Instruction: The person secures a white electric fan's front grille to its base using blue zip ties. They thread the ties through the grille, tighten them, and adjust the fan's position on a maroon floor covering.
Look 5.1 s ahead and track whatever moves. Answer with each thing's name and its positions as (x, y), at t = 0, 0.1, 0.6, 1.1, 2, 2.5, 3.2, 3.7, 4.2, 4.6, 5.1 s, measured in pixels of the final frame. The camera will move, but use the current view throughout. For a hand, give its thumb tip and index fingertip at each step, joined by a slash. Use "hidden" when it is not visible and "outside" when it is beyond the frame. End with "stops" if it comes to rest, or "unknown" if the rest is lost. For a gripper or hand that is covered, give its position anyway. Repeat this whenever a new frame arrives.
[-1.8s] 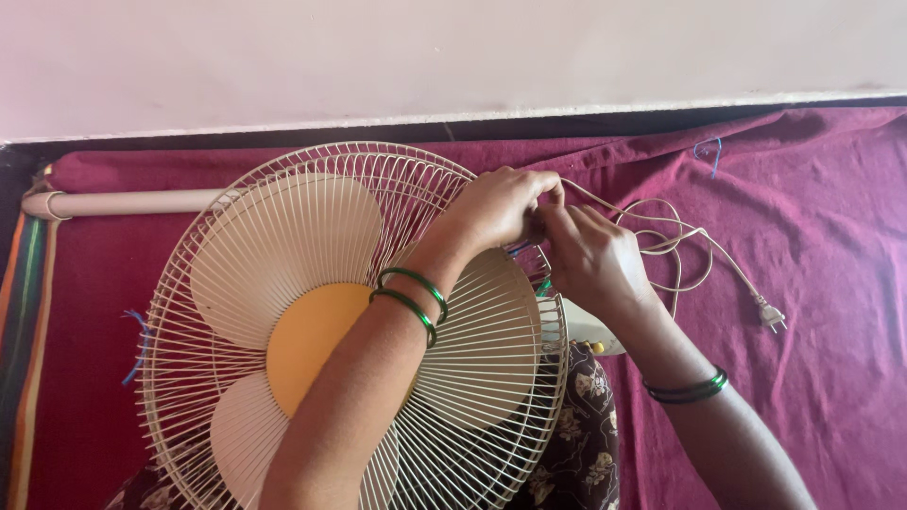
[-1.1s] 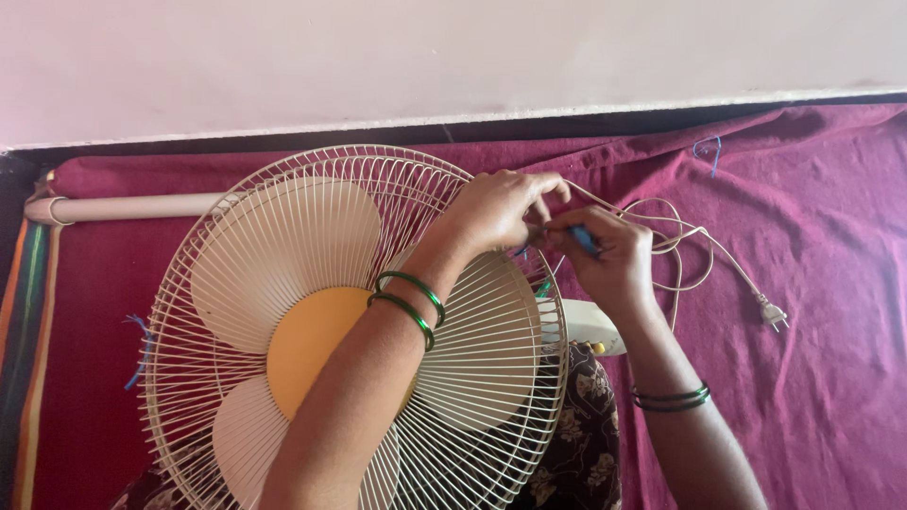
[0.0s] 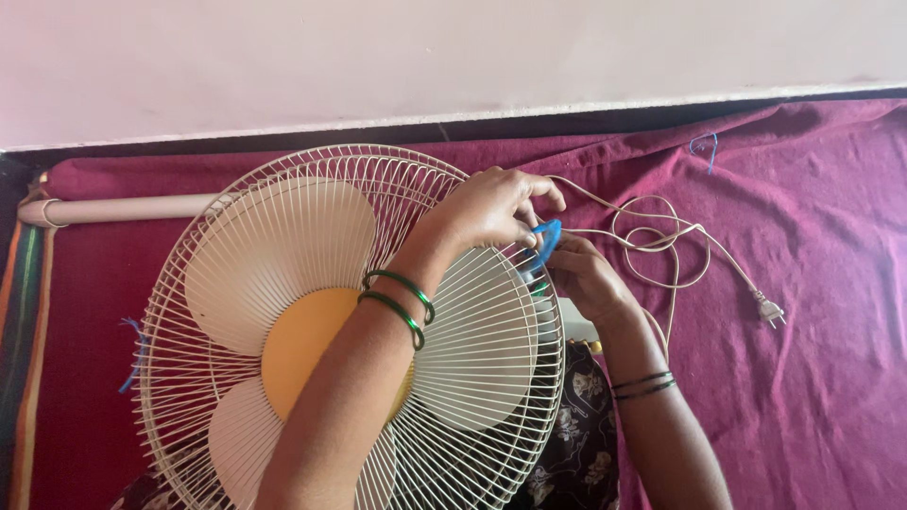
blue tie: (547, 238) (548, 237) (535, 248) (536, 237) (531, 218) (544, 239) (553, 243) (540, 240) (552, 227) (555, 210) (543, 217)
left hand: (536, 245)/(561, 208) (535, 246)/(559, 212) (537, 241)/(542, 228) (541, 241)/(538, 226) (531, 230)/(544, 171) (532, 245)/(554, 186) (540, 235)/(551, 190) (520, 241)/(543, 210) (527, 237)/(539, 232) (531, 234)/(542, 221) (528, 235)/(537, 221)
right hand: (543, 251)/(529, 243) (549, 251)/(534, 245) (543, 244)/(527, 238) (552, 252)/(537, 240) (544, 228)/(533, 193) (548, 225)/(531, 211) (546, 231)/(528, 215) (555, 238)/(541, 210) (546, 254)/(534, 236) (540, 248)/(532, 224) (536, 249)/(531, 230)

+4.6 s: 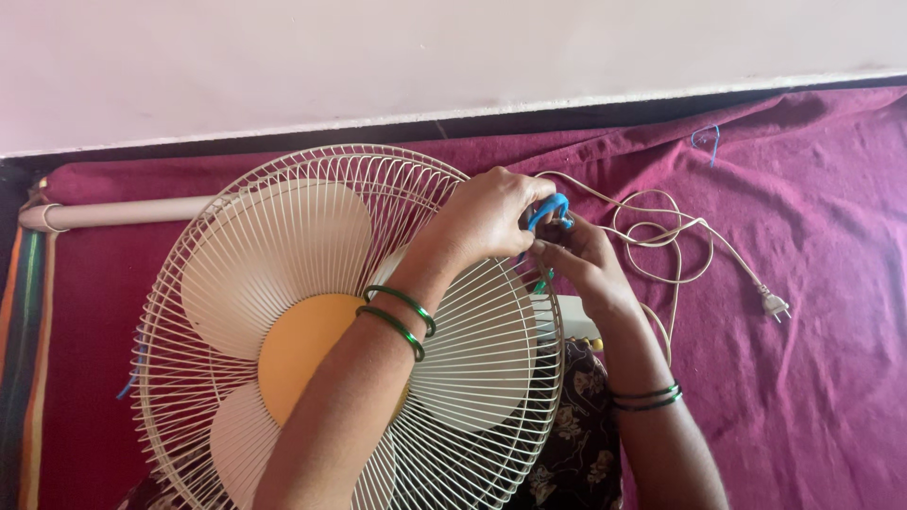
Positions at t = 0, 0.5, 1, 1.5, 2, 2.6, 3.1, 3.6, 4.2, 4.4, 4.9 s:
blue tie: (551, 208) (540, 215) (544, 223) (550, 217) (546, 209) (556, 190) (552, 207) (528, 234) (527, 193) (531, 197) (515, 246)
left hand: (528, 233)/(538, 219) (524, 233)/(533, 220) (539, 224)/(549, 214) (546, 227)/(559, 205) (540, 211)/(551, 180) (550, 171)/(549, 159) (549, 189)/(549, 179) (530, 200)/(532, 190) (531, 206)/(534, 197) (535, 215)/(545, 193) (528, 226)/(534, 212)
right hand: (537, 246)/(529, 222) (533, 247)/(527, 228) (538, 247)/(530, 234) (535, 241)/(526, 230) (558, 217)/(556, 202) (545, 221)/(537, 220) (533, 241)/(531, 229) (539, 253)/(535, 220) (533, 233)/(532, 220) (540, 230)/(540, 217) (533, 226)/(541, 226)

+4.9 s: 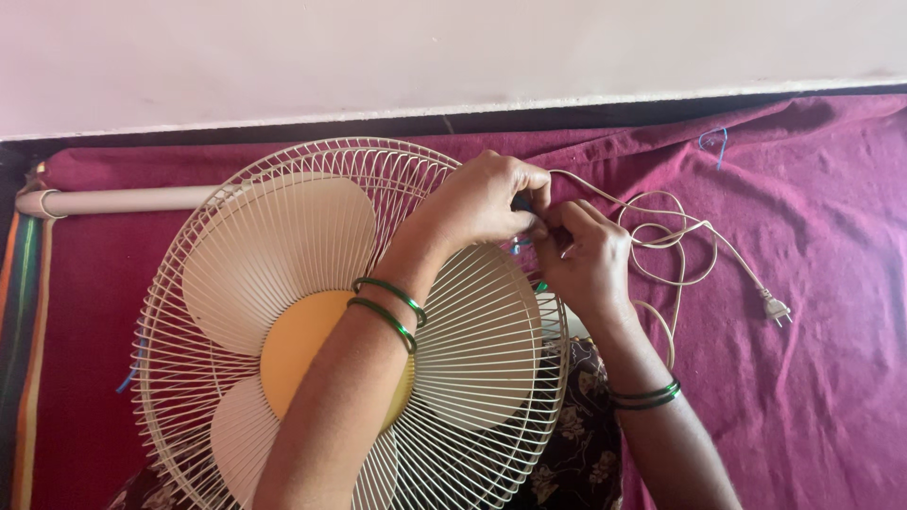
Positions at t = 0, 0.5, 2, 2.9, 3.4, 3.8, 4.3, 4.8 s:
blue tie: (519, 244) (523, 227) (558, 213) (557, 197) (530, 218) (524, 219) (536, 224) (552, 190)
left hand: (532, 224)/(538, 209) (535, 229)/(534, 223) (536, 233)/(535, 221) (542, 212)/(564, 169) (550, 204)/(544, 201) (520, 167)/(518, 169) (534, 215)/(539, 211) (532, 208)/(533, 209)
right hand: (537, 223)/(546, 224) (530, 247)/(516, 231) (575, 200)/(565, 195) (576, 168)/(570, 173) (537, 232)/(540, 221) (554, 220)/(550, 216) (555, 200)/(556, 190) (542, 199)/(537, 196)

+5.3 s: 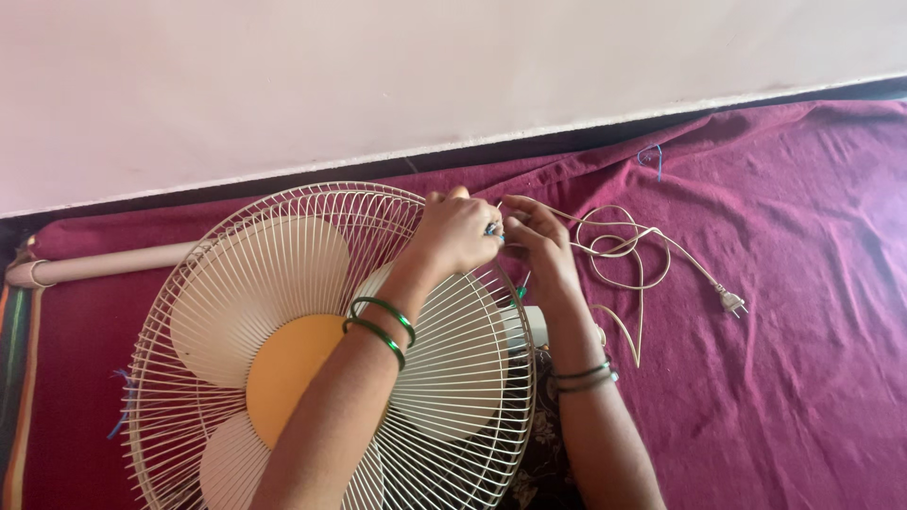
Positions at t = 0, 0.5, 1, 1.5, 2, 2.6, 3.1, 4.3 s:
white electric fan: (319, 382) (319, 382) (319, 382) (319, 382) (321, 385) (318, 403) (328, 358) (323, 358)
blue tie: (493, 232) (497, 249) (491, 241) (493, 247) (482, 270) stops
left hand: (492, 239)/(493, 235) (511, 238)/(500, 234) (487, 206)/(475, 213) (469, 207)/(460, 212) (494, 186)/(447, 167) (107, 507)/(50, 496) (198, 481)/(165, 441) (285, 220)/(236, 189)
right hand: (514, 224)/(509, 208) (505, 251)/(509, 247) (514, 264)/(512, 265) (518, 274)/(522, 280) (471, 349)/(489, 284) (473, 351)/(485, 291) (485, 308)/(521, 249) (531, 359)/(538, 306)

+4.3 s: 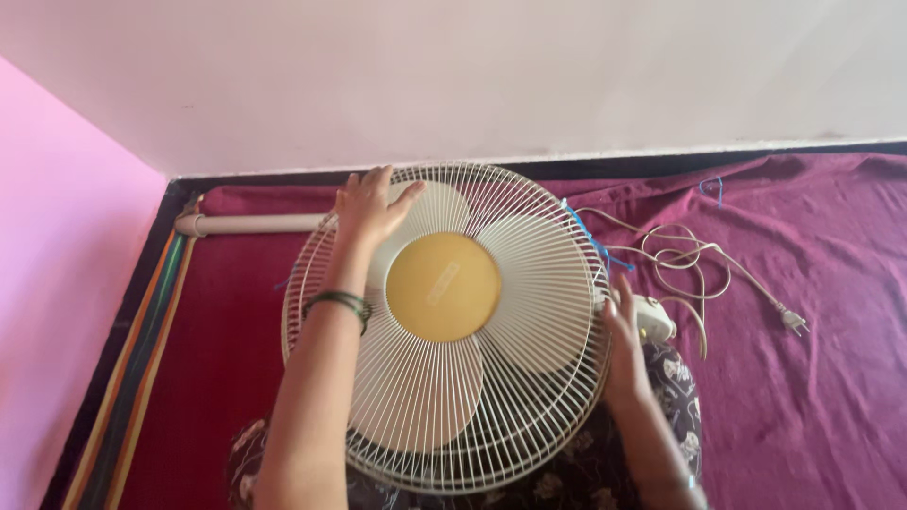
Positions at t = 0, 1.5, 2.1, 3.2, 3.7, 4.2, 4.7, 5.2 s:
white electric fan: (442, 286) (442, 285) (445, 274) (426, 266) (425, 269) (427, 271) (407, 249) (410, 254)
left hand: (426, 184)/(388, 163) (451, 157)/(417, 171) (480, 183)/(447, 151) (521, 377)/(493, 294) (330, 224)/(302, 243) (343, 235)/(303, 245) (322, 224)/(278, 232) (389, 232)/(323, 192)
right hand: (610, 306)/(614, 275) (552, 339)/(559, 290) (547, 328)/(552, 280) (598, 265)/(577, 267) (614, 264)/(581, 264) (608, 260)/(581, 262) (587, 232)/(556, 241) (582, 231)/(556, 236)

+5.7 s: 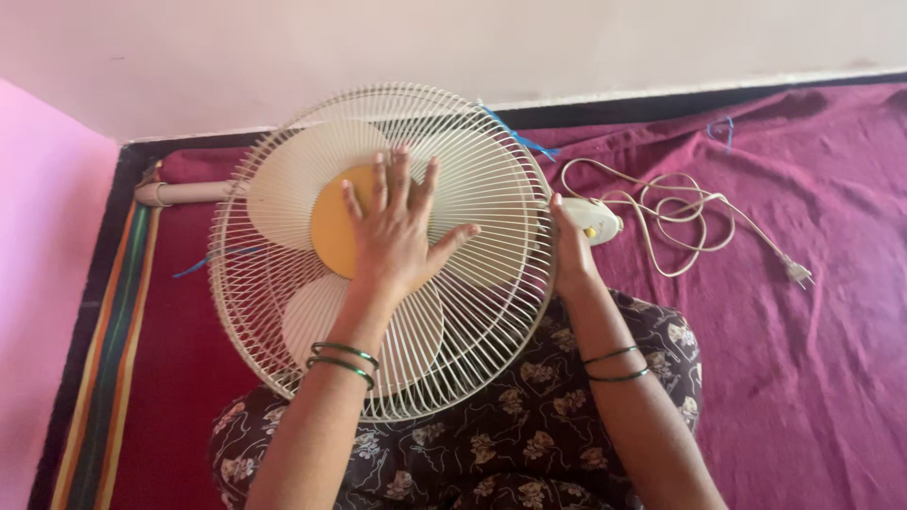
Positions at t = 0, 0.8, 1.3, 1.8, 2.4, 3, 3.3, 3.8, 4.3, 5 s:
white electric fan: (373, 224) (365, 229) (371, 219) (368, 226) (376, 234) (375, 230) (375, 230) (375, 230) (376, 238) (367, 243)
blue tie: (517, 139) (517, 139) (517, 139) (522, 134) (518, 137) (523, 139) (520, 140) (517, 146) (516, 148) (498, 134)
left hand: (475, 227)/(430, 152) (228, 235)/(208, 246) (250, 222)/(204, 223) (493, 117)/(491, 94) (503, 121)/(492, 126) (525, 98)/(518, 110) (509, 108)/(508, 108) (517, 111)/(522, 88) (529, 111)/(520, 93) (199, 276)/(209, 287)
right hand: (558, 194)/(531, 197) (558, 209)/(537, 205) (562, 203)/(538, 190) (553, 207)/(539, 185) (533, 154)/(525, 146) (540, 155)/(531, 159) (534, 160)/(527, 166) (527, 161)/(524, 161) (528, 160)/(518, 171) (523, 158)/(507, 146)

